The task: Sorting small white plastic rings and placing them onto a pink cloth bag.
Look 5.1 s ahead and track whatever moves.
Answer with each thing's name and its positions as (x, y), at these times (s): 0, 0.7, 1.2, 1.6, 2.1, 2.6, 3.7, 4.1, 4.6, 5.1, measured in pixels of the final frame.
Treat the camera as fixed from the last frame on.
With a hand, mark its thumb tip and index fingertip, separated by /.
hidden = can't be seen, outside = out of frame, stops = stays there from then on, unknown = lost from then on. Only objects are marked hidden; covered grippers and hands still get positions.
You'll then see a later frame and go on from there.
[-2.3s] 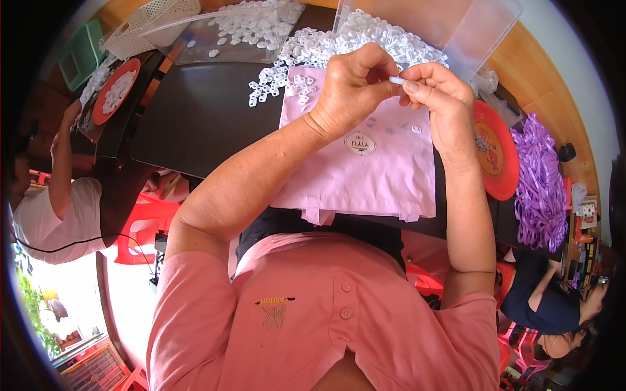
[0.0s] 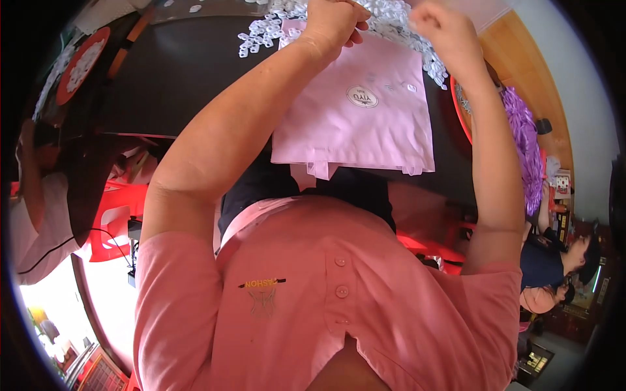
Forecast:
small white plastic ring piece: (411, 87) (412, 90) (417, 53) (406, 50) (406, 55) (394, 43) (387, 40) (383, 42) (379, 38) (401, 46)
left hand: (365, 13)/(365, 15) (378, 33)/(377, 35) (404, 48)/(401, 50) (401, 50)/(398, 53) (399, 50)/(400, 57) (389, 33)/(387, 38) (384, 34)/(382, 35) (382, 34)/(379, 34) (377, 31)/(375, 32) (395, 40)/(392, 38)
right hand: (412, 17)/(413, 17) (416, 90)/(419, 85) (419, 52)/(420, 50) (412, 53)/(406, 42) (414, 56)/(408, 45) (492, 134)/(477, 83) (546, 131)/(501, 38) (470, 326)/(459, 284) (488, 277)/(480, 232) (420, 54)/(421, 42)

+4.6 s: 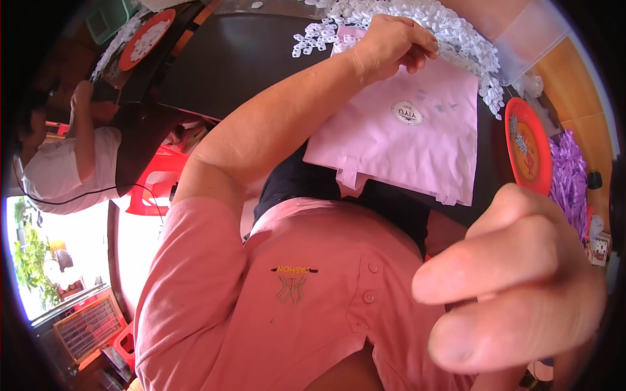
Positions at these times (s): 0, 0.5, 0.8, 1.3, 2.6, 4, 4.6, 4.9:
small white plastic ring piece: (434, 53) (455, 64) (456, 64) (461, 71) (448, 62) (450, 65) stops
tiny metal spring: hidden hidden hidden hidden hidden (461, 111) (468, 94) (464, 67)
left hand: (433, 46)/(431, 46) (450, 57)/(448, 55) (449, 55)/(449, 58) (453, 63)/(455, 72) (444, 51)/(444, 60) (448, 60)/(444, 63) stops
right hand: (470, 331)/(481, 275) (473, 75)/(476, 62) (457, 71)/(461, 56) (463, 76)/(465, 63) (607, 264)/(607, 200) (471, 112)/(467, 106) (472, 95)/(472, 92) (468, 70)/(467, 64)

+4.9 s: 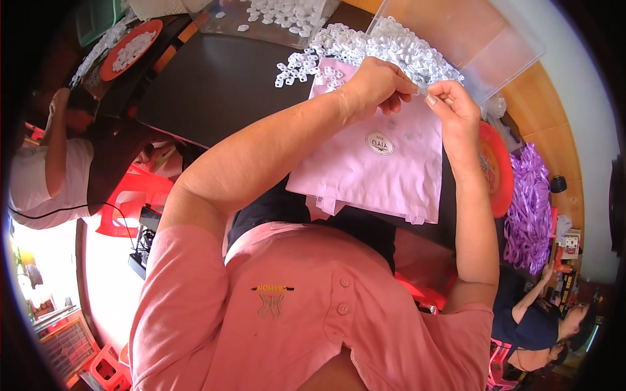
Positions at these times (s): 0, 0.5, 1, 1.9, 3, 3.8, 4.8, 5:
small white plastic ring piece: (418, 92) (416, 99) (417, 99) (418, 105) (413, 103) hidden hidden hidden
tiny metal spring: (426, 95) (422, 98) (424, 100) (421, 105) (414, 103) hidden hidden hidden
left hand: (414, 88)/(410, 90) (416, 93)/(411, 97) (417, 96)/(412, 99) (420, 101)/(414, 105) (414, 99)/(409, 104) (411, 114)/(410, 112) stops
right hand: (431, 98)/(430, 92) (426, 101)/(428, 91) (428, 105)/(430, 95) (425, 105)/(426, 99) (416, 105)/(416, 106) (390, 61)/(381, 54) (394, 64)/(390, 59) (393, 64)/(388, 60)

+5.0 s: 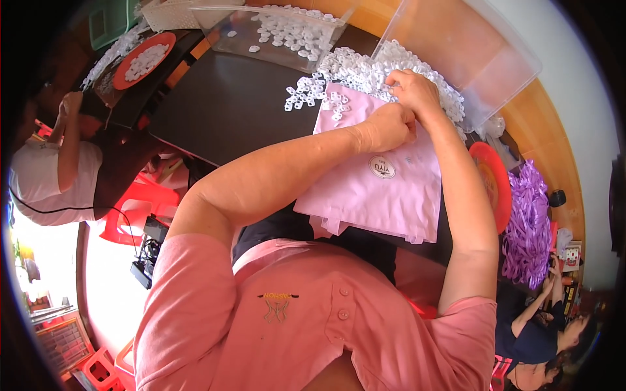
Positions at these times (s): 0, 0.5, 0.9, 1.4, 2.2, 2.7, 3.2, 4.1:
small white plastic ring piece: hidden (382, 89) (402, 86) (430, 117) stops
left hand: (411, 140)/(408, 138) (410, 143)/(408, 140) (413, 142)/(410, 140) (415, 121)/(411, 123) stops
right hand: (396, 87)/(390, 83) (390, 93)/(385, 87) (405, 92)/(403, 87) (432, 118)/(428, 117) (432, 120)/(427, 117) (434, 118)/(429, 119) (431, 119)/(426, 120) (431, 120)/(424, 123)

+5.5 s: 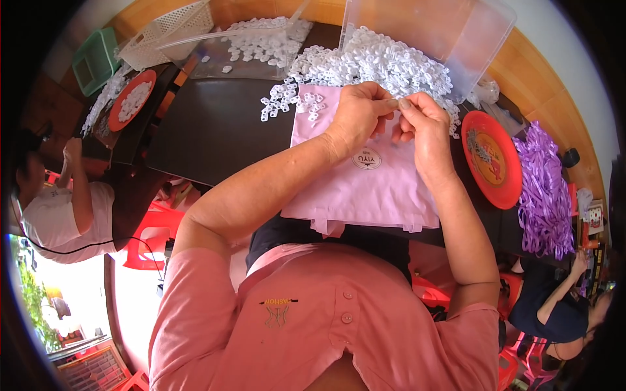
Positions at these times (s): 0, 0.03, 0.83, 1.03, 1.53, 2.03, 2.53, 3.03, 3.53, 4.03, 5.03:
small white plastic ring piece: (399, 103) (399, 102) hidden hidden hidden (402, 116) (406, 118) (405, 113) (406, 113) (424, 87) hidden
left hand: (397, 102)/(391, 107) (397, 101)/(391, 106) (388, 102)/(388, 105) (389, 102)/(389, 105) (388, 99)/(387, 101) (402, 125)/(403, 111) (402, 128)/(402, 114) (403, 123)/(400, 110) (408, 123)/(402, 113) (403, 125)/(395, 115) (393, 114)/(388, 110)
right hand: (403, 100)/(398, 109) (403, 100)/(398, 108) (405, 118)/(409, 118) (407, 118)/(409, 118) (402, 118)/(409, 119) (408, 116)/(412, 125) (414, 113)/(413, 121) (413, 109)/(413, 122) (415, 108)/(413, 121) (422, 83)/(418, 89) (420, 122)/(420, 117)

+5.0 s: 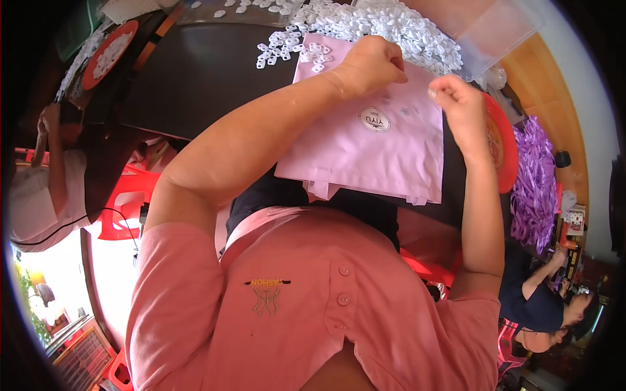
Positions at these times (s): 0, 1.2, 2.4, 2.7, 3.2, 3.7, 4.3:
left hand: (403, 79)/(397, 74) (405, 81)/(398, 77) (414, 96)/(413, 96) stops
right hand: (431, 92)/(431, 87) (424, 110)/(422, 107) (427, 104)/(429, 101) (424, 103)/(427, 97) (424, 103)/(427, 94) (424, 104)/(428, 98) (422, 105)/(425, 104)

